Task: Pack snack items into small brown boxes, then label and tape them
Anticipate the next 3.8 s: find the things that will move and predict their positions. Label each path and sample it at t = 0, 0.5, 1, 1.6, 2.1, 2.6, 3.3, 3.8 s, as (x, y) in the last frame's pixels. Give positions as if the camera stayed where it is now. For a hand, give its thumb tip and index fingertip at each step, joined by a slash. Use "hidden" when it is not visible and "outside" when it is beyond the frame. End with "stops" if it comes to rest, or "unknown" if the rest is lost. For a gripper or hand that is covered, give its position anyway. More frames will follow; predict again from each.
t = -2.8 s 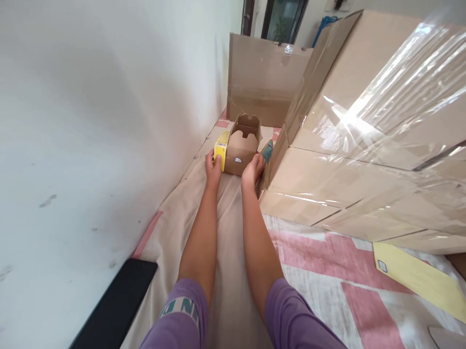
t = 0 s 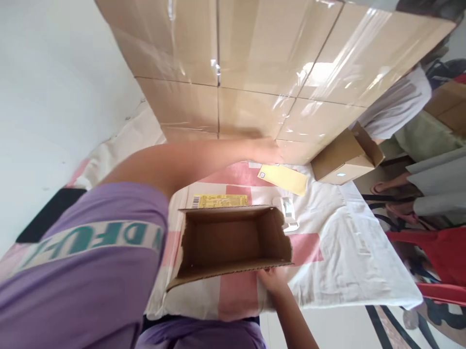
small open brown cardboard box: (232, 242) (219, 256) (226, 249) (228, 251) (202, 269) (212, 240) (213, 240) (221, 245)
yellow snack box: (221, 201) (221, 201) (221, 201) (216, 186) (209, 240) (220, 240) (213, 244) (217, 243)
small white label sticker: (257, 189) (280, 174) stops
left hand: (282, 158)/(277, 158) (279, 154)/(273, 155) (197, 220)/(208, 205) (207, 202)/(200, 187) (160, 284)/(139, 288) (191, 267)/(203, 262) (194, 270)/(186, 273) (198, 260)/(209, 239)
right hand: (252, 262)/(253, 249) (245, 270)/(260, 232) (251, 262)/(262, 238) (305, 266)/(283, 243) (269, 204)/(261, 198) (267, 204)/(258, 200) (258, 218)/(243, 204) (269, 228)/(245, 208)

